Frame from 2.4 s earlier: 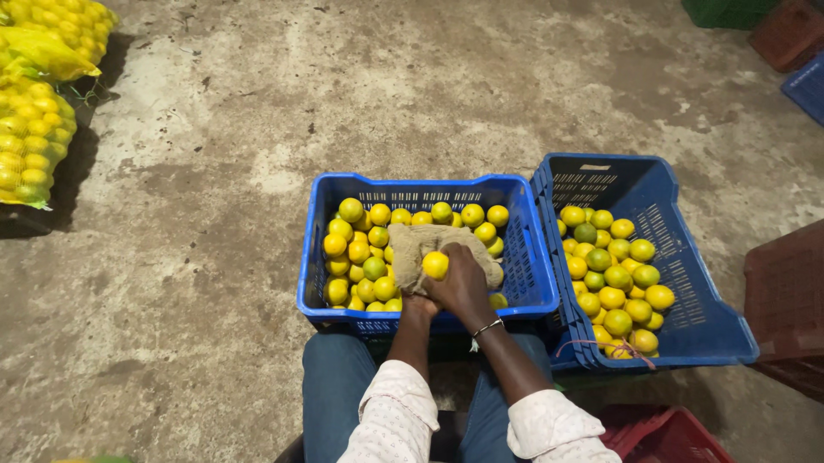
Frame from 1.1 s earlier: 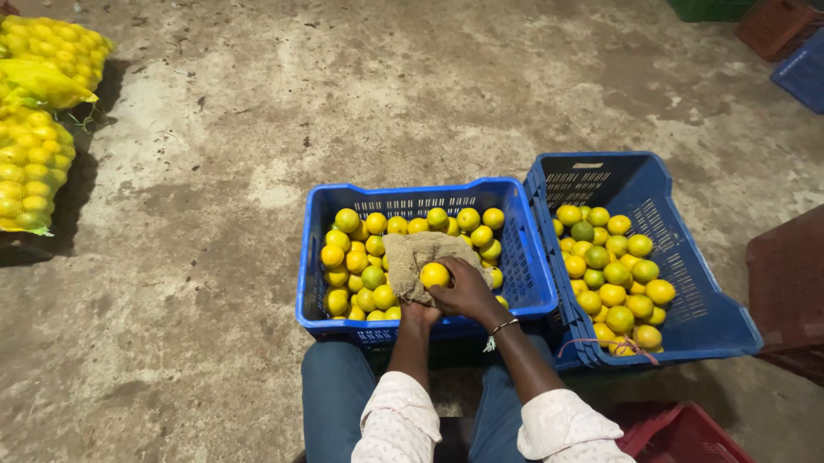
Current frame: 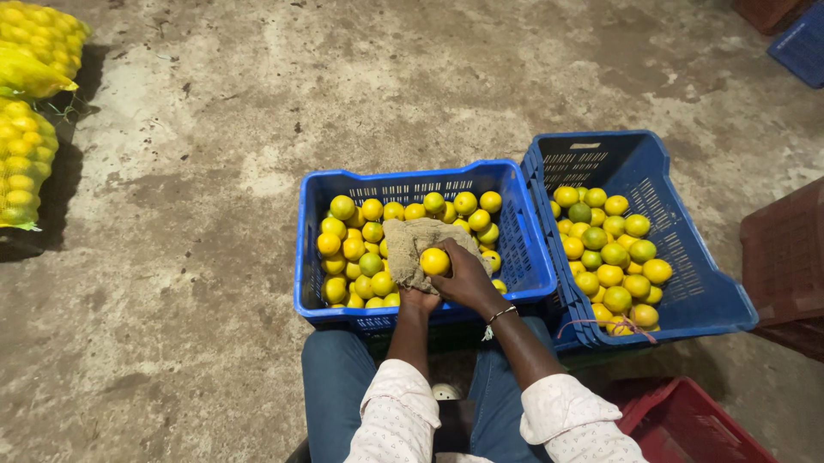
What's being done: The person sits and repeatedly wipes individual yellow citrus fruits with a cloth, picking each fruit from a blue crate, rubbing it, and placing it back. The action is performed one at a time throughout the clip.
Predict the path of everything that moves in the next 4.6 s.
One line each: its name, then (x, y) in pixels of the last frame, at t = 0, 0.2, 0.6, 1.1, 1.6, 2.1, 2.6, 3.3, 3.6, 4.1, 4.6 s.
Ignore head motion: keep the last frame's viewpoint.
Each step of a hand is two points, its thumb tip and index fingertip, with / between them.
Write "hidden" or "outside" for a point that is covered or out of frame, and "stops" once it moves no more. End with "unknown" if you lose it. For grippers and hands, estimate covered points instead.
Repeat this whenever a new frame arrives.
yellow citrus fruit: (434, 261) (433, 259) (434, 255) (434, 255) (430, 259) (436, 252) (438, 246) (436, 244) (428, 257) (435, 247) (434, 257)
right hand: (432, 278)/(436, 251) (431, 274)/(437, 243) (426, 268)/(437, 239) (430, 270)/(434, 239) (427, 270)/(437, 245) (430, 265)/(435, 238) (430, 255)/(440, 232) (428, 259)/(441, 227) (425, 271)/(432, 245) (427, 266)/(438, 233) (428, 267)/(436, 240)

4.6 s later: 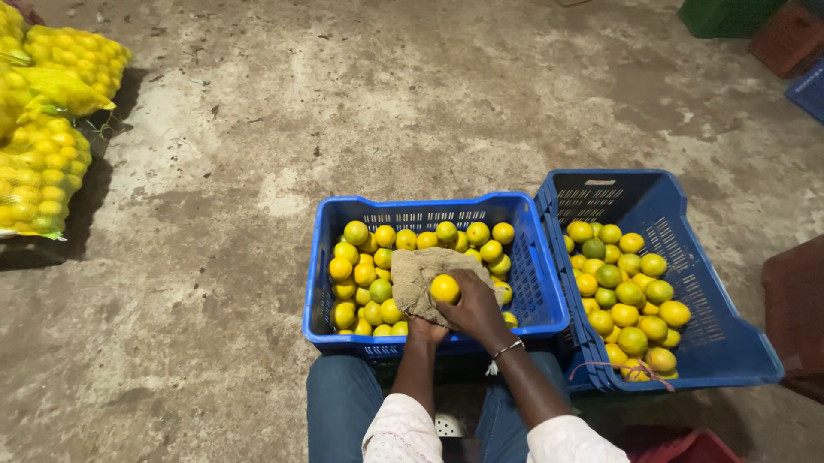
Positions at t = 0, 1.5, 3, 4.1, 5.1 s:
yellow citrus fruit: (444, 289) (520, 254) (640, 270) stops
yellow citrus fruit: hidden hidden (510, 241) (447, 280) (446, 287)
right hand: (438, 300)/(447, 273) (509, 261)/(513, 249) (499, 246)/(521, 235) (440, 297)/(448, 262) (440, 304)/(446, 275)

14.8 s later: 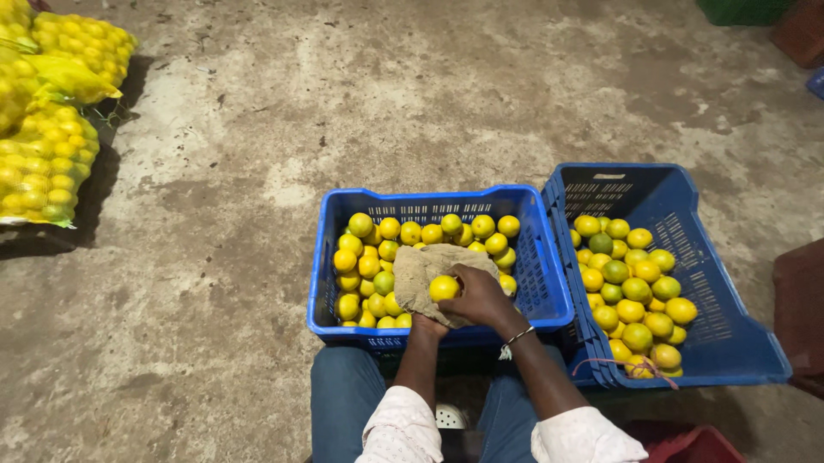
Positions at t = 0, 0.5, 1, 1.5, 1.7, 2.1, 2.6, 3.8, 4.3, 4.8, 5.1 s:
yellow citrus fruit: (443, 289) (448, 285) (455, 279) (448, 282) (448, 277) (447, 282) (451, 276) (449, 292) (598, 235) (665, 262) (665, 262)
right hand: (442, 303)/(448, 276) (446, 306)/(449, 272) (453, 295)/(458, 265) (439, 302)/(448, 272) (440, 295)/(449, 265) (441, 299)/(447, 268) (439, 291)/(449, 262) (441, 306)/(447, 276) (531, 266)/(522, 251) (480, 270)/(484, 263) (468, 282)/(472, 274)

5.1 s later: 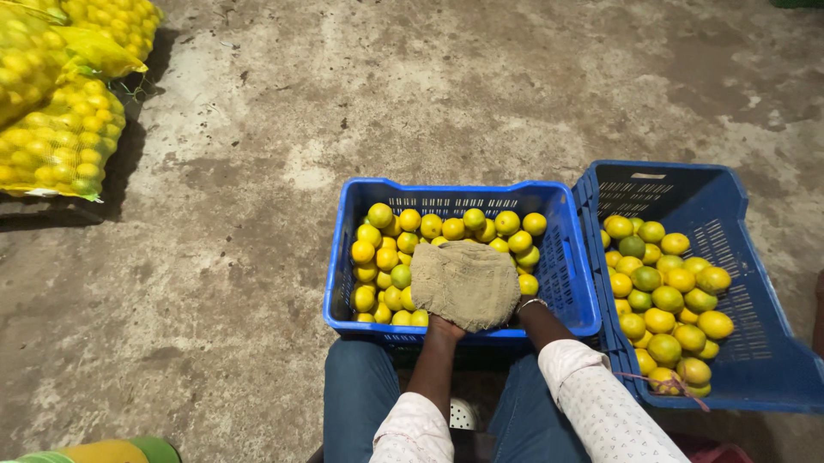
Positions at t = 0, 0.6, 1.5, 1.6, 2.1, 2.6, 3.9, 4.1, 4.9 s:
yellow citrus fruit: hidden hidden (525, 243) (490, 269) (477, 281) (476, 294) (466, 303) (475, 293) (474, 294)
right hand: (492, 286)/(497, 277) (489, 284)/(498, 273) (518, 245)/(526, 232) (502, 267)/(502, 247) (470, 301)/(479, 266) (465, 310)/(477, 274) (457, 316)/(469, 285) (462, 305)/(480, 276) (465, 307)/(478, 281)

